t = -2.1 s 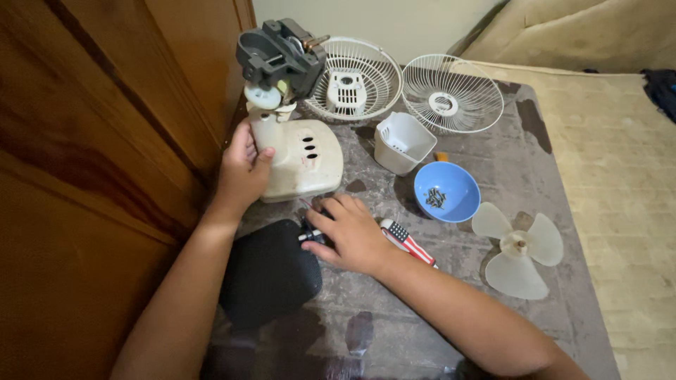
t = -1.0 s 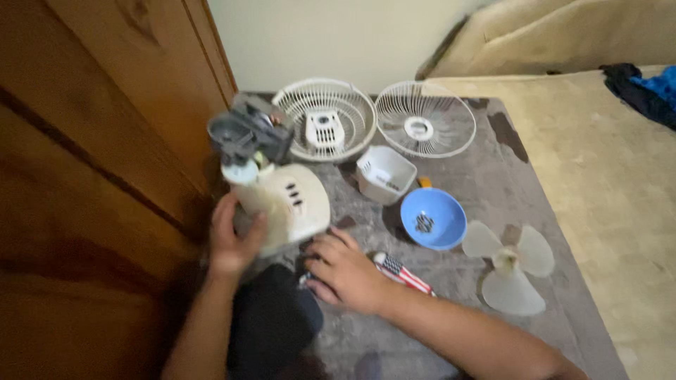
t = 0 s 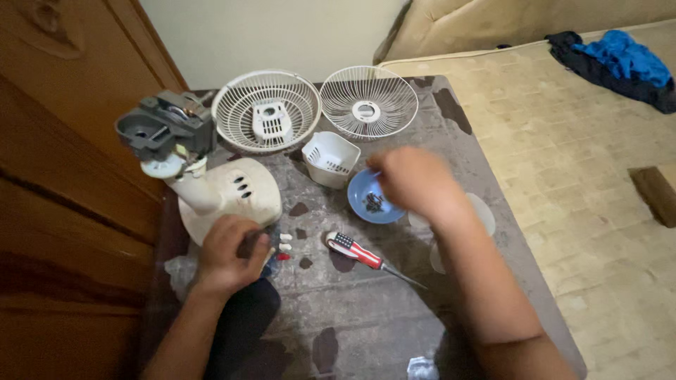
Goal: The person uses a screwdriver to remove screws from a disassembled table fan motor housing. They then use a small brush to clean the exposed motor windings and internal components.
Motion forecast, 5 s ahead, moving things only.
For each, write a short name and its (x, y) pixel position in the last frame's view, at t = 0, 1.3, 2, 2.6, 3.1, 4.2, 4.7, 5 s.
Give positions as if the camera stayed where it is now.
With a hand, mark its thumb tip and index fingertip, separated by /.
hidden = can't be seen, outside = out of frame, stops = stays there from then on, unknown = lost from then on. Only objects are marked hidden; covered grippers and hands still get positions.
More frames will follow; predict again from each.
table fan body with exposed motor: (201, 179) (201, 179) (200, 174) (204, 170) (209, 164) (236, 173) (224, 176) (226, 174)
small wooden-handled brush: hidden hidden (410, 123) (345, 155) (299, 186) (271, 165) (265, 138) (268, 137)
left hand: (266, 235)/(257, 227) (202, 208)/(144, 196) (155, 138)/(159, 118) (121, 120)/(147, 103) (153, 124)/(190, 131) (250, 160)/(204, 97) (179, 108)/(159, 101) (159, 112)/(149, 93)
right hand: (390, 186)/(380, 175) (403, 175)/(395, 168) (422, 135)/(418, 127) (383, 186)/(354, 163) (346, 198)/(318, 176) (308, 173)/(307, 159) (289, 138)/(301, 131) (285, 135)/(299, 128)

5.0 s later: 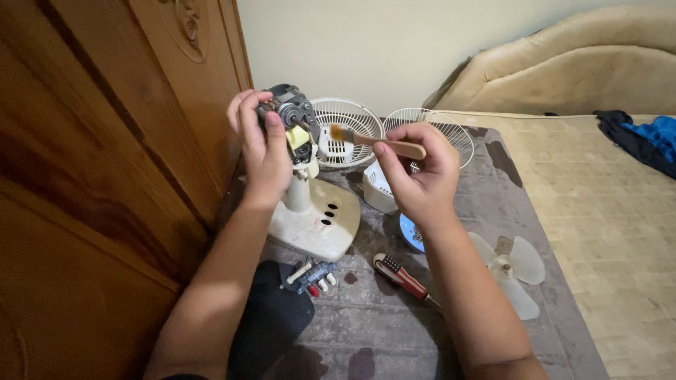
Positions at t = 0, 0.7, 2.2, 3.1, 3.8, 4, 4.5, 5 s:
small wooden-handled brush: (377, 142) (345, 102) (329, 110) (334, 115) (330, 137) (330, 111) (330, 116) (335, 130)
left hand: (274, 112)/(266, 97) (273, 123)/(258, 85) (271, 123)/(263, 93) stops
right hand: (380, 146)/(393, 142) (358, 110)/(352, 101) (343, 124)/(337, 111) (341, 128)/(333, 115) (339, 140)/(333, 131) (344, 125)/(337, 111) (339, 124)/(332, 114) (341, 132)/(336, 126)

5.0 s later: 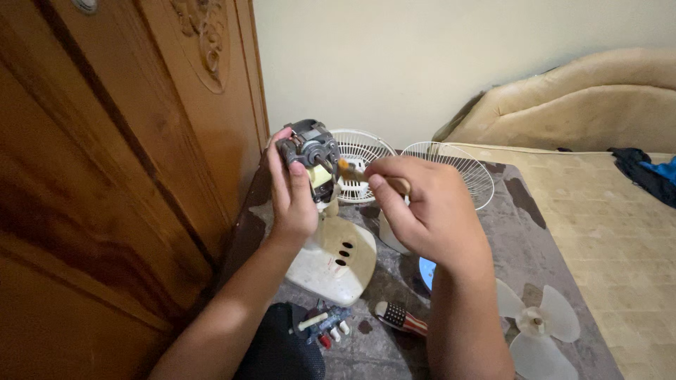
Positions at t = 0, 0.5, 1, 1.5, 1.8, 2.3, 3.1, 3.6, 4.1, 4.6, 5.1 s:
small wooden-handled brush: (367, 177) (363, 180) (360, 181) (364, 171) (360, 181) (362, 184) (363, 179) (357, 184) (358, 190) (351, 197) (352, 194)
right hand: (373, 179)/(368, 172) (371, 184)/(362, 175) (368, 184)/(361, 177) (373, 182)/(365, 168) (368, 188)/(361, 179) (371, 187)/(365, 177) (371, 185)/(364, 175) (370, 191)/(361, 182) (368, 191)/(360, 188) (360, 198)/(353, 190) (358, 200)/(350, 190)

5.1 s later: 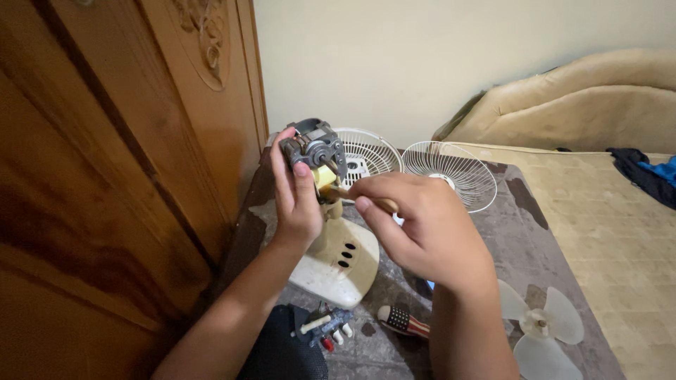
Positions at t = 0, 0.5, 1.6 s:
right hand: (361, 204)/(352, 194) (375, 230)/(345, 208) (369, 236)/(340, 210)

